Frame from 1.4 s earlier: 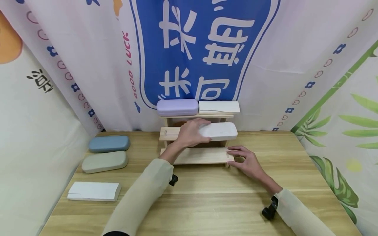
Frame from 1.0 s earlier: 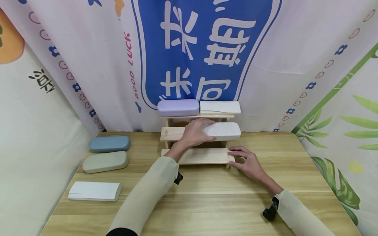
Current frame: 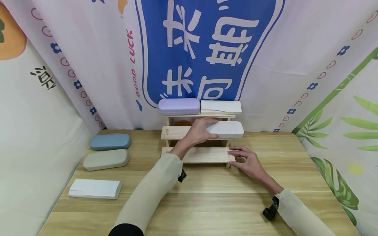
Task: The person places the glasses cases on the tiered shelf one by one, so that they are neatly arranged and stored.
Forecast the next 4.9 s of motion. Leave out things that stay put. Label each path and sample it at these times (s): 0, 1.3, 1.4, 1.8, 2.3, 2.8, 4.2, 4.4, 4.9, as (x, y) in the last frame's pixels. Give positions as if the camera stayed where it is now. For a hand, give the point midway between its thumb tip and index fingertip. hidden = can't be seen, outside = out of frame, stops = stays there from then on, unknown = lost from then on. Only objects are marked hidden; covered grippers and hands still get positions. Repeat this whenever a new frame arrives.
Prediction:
left hand: (213, 129) (208, 131) (207, 131) (203, 134) (198, 142) (189, 152) (147, 165) (141, 166) (125, 170)

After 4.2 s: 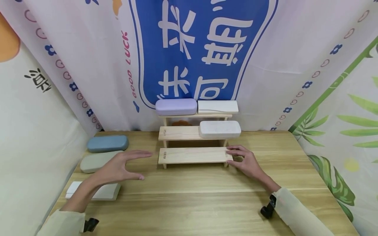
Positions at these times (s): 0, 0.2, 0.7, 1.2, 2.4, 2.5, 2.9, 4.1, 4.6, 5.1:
white angular folding glasses case: (99, 192) (99, 192) (99, 192) (99, 192) (99, 192) (97, 189) (96, 190) (101, 186) (106, 181) (115, 176)
left hand: (144, 166) (138, 167) (122, 172) (112, 176) (94, 186) (93, 187) (91, 189) (94, 187) (98, 182) (108, 177)

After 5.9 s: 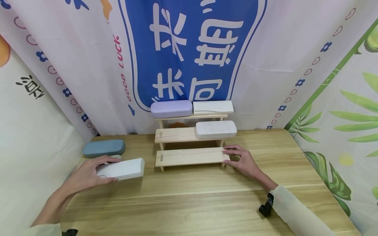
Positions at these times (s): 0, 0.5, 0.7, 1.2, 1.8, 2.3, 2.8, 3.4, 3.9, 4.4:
white angular folding glasses case: (120, 170) (129, 162) (132, 159) (143, 152) (151, 145) (159, 140) (166, 137) (171, 134) (174, 133) (176, 132)
left hand: (116, 170) (123, 162) (127, 160) (137, 153) (145, 146) (152, 141) (159, 138) (164, 135) (167, 134) (169, 133)

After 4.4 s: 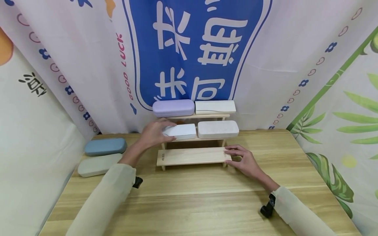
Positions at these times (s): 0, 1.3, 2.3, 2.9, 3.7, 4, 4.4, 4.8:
left hand: (171, 133) (173, 132) (164, 134) (152, 139) (135, 144) (130, 148) (125, 151) (120, 152)

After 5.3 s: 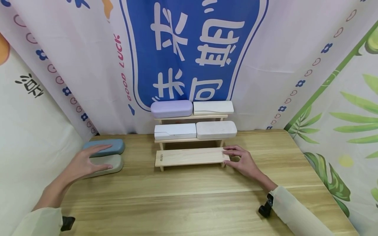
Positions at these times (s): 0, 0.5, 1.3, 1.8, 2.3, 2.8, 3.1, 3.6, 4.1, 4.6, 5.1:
pale green glasses case: (103, 163) (103, 163) (103, 164) (103, 164) (102, 164) (103, 164) (103, 165) (106, 164) (110, 163) (117, 161) (125, 161)
left hand: (108, 156) (101, 160) (96, 164) (96, 164) (96, 165) (96, 166) (96, 166) (99, 165) (102, 163) (108, 162) (117, 163)

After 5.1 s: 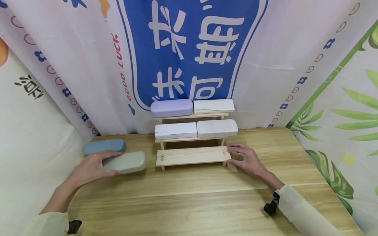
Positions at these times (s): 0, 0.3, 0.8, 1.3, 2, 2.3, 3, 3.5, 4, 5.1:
pale green glasses case: (124, 163) (129, 164) (139, 165) (147, 166) (160, 162) (167, 161) (178, 158) (183, 158) (189, 157) (199, 154)
left hand: (118, 163) (122, 164) (131, 166) (139, 166) (153, 162) (160, 161) (170, 159) (176, 159) (181, 157) (191, 155)

